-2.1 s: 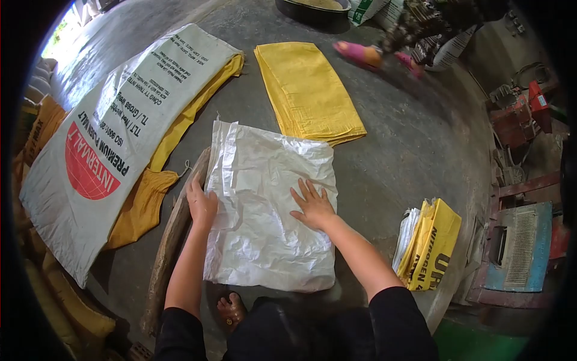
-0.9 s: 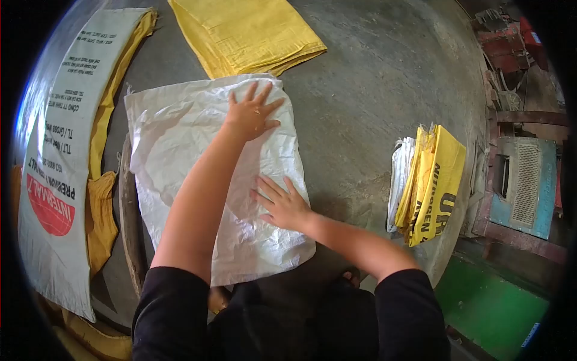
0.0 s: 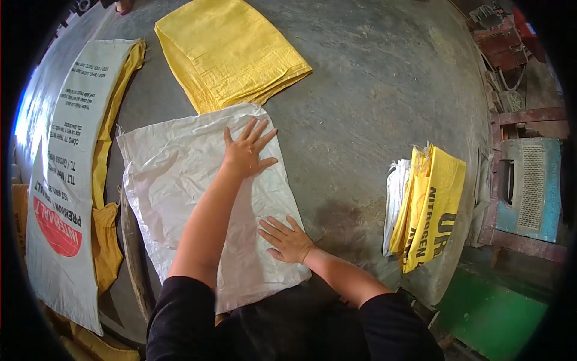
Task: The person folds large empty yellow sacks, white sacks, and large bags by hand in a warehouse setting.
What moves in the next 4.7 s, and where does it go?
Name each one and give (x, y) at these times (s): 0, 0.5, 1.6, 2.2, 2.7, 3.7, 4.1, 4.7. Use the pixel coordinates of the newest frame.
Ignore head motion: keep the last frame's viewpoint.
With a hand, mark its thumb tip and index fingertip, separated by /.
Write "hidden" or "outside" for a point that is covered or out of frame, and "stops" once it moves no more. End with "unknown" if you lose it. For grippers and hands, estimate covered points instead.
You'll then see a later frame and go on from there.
white woven sack: (215, 206) (215, 216) (213, 218) (216, 215) (223, 207) (217, 199) (220, 205) (223, 207)
left hand: (276, 161)/(275, 130) (208, 202)/(192, 172) (221, 299)/(210, 266) (192, 287)/(175, 259) (210, 267)/(197, 242) (186, 243)/(169, 223) (206, 218)/(190, 197) (239, 181)/(231, 152)
right hand: (270, 251)/(260, 230) (269, 251)/(259, 230) (292, 263)/(297, 255) (300, 256)/(303, 253) (320, 239)/(327, 236) (307, 251)/(315, 251) (309, 252)/(315, 249) (314, 261)/(315, 256)

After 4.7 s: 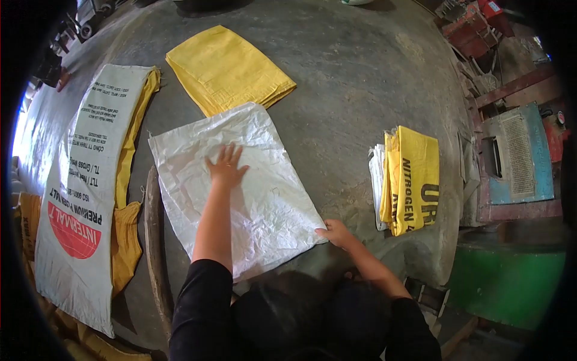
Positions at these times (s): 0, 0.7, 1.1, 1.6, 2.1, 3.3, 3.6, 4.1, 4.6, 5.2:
white woven sack: (236, 191) (232, 194) (228, 193) (221, 187) (219, 186) (223, 206) (240, 198) (254, 180) (249, 175) (246, 172)
left hand: (248, 170)/(240, 149) (244, 219)/(237, 196) (237, 263)/(228, 236) (237, 281)/(216, 254) (238, 265)/(207, 226) (177, 255)/(181, 242) (195, 217)/(198, 206) (253, 137)/(258, 123) (268, 175)/(264, 148) (230, 165)/(232, 150)
right hand: (315, 232)/(315, 230) (316, 234)/(311, 211) (315, 228)/(306, 207) (290, 198)/(303, 193) (308, 174)/(310, 195) (290, 228)/(284, 214) (294, 231)/(293, 221) (315, 187)/(313, 195) (308, 188)/(307, 199) (306, 187)/(320, 167)

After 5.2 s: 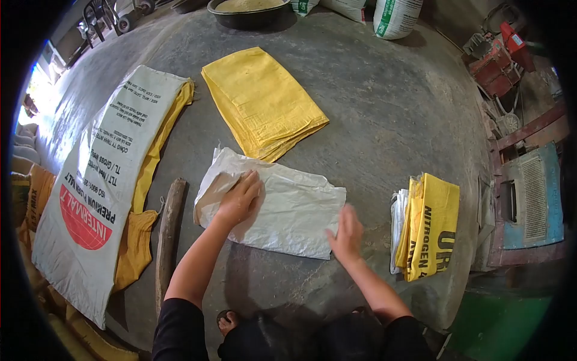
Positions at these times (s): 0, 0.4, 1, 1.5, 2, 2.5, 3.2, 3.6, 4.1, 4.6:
white woven sack: (272, 206) (273, 200) (273, 199) (272, 193) (268, 201) (267, 202) (297, 208) (334, 215) (308, 218) (309, 218)
left hand: (257, 196)/(260, 182) (237, 197)/(228, 167) (268, 201)/(258, 164) (274, 206)/(263, 166) (238, 217)/(226, 190) (192, 191)/(187, 194) (223, 232)/(226, 224) (250, 238)/(251, 224) (279, 227)/(279, 201) (314, 232)/(312, 204)
right hand: (329, 227)/(346, 209) (305, 211)/(313, 191) (301, 203)/(308, 182) (297, 195)/(305, 174) (315, 238)/(316, 214) (330, 219)/(340, 218) (358, 221)/(357, 215) (393, 243)/(390, 233) (355, 251)/(357, 248) (357, 249)/(354, 243)

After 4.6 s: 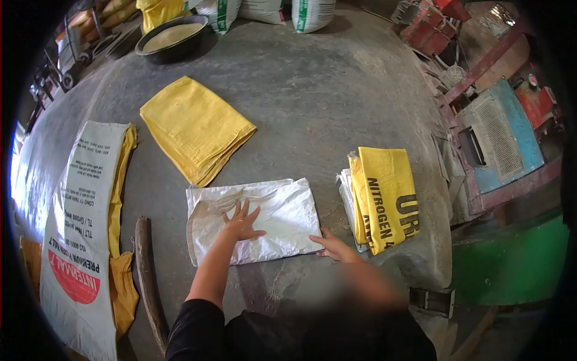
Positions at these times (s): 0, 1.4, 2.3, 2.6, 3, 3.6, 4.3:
white woven sack: (255, 221) (404, 196) (401, 193) (397, 189) (384, 190) (374, 190) (374, 190)
left hand: (264, 233)/(257, 207) (387, 173)/(379, 168) (376, 175)/(367, 148) (342, 192)/(344, 164) (286, 221)/(282, 198) (199, 280)/(189, 264) (132, 273)/(126, 271)
right hand: (310, 237)/(309, 233) (399, 249)/(400, 244) (435, 230)/(450, 227) (376, 194)/(388, 176) (361, 197)/(370, 182) (360, 198)/(370, 181) (280, 207)/(276, 187)

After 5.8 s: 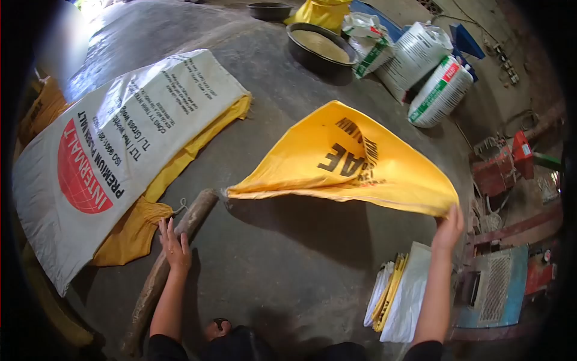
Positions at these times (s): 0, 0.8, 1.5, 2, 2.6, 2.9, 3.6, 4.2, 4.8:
yellow URAE sack with red lettering: (347, 164) (411, 265) (442, 265) (455, 286) (462, 305) (464, 327) (444, 319) (373, 268) (362, 266)
left hand: (185, 234)/(172, 219) (343, 255)/(326, 228) (321, 264)/(317, 249) (349, 251)/(353, 250) (372, 257)/(373, 247) (386, 284)/(391, 265) (335, 263)/(333, 258) (149, 177)/(149, 161) (168, 154)/(166, 152)
right hand: (454, 205)/(446, 202) (495, 267)/(488, 256) unknown

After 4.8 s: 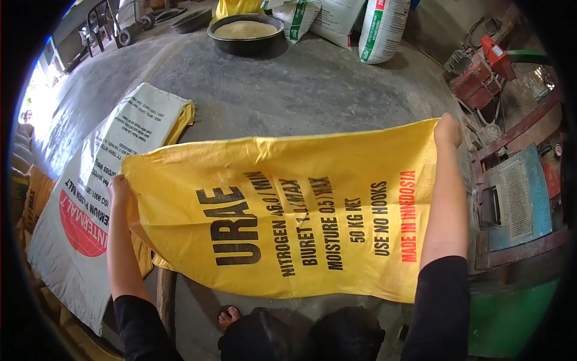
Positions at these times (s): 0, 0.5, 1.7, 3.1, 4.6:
yellow URAE sack with red lettering: (287, 217) (288, 209) (306, 216) (233, 200) (212, 200)
left hand: (125, 183)/(125, 181) (129, 200)/(119, 197) (268, 265)/(267, 240) (218, 204)/(238, 202) (204, 230)/(184, 210)
right hand: (444, 123)/(444, 124) (339, 179)/(340, 159) (401, 224)/(417, 208) (229, 137)/(238, 145) (257, 213)/(259, 192)

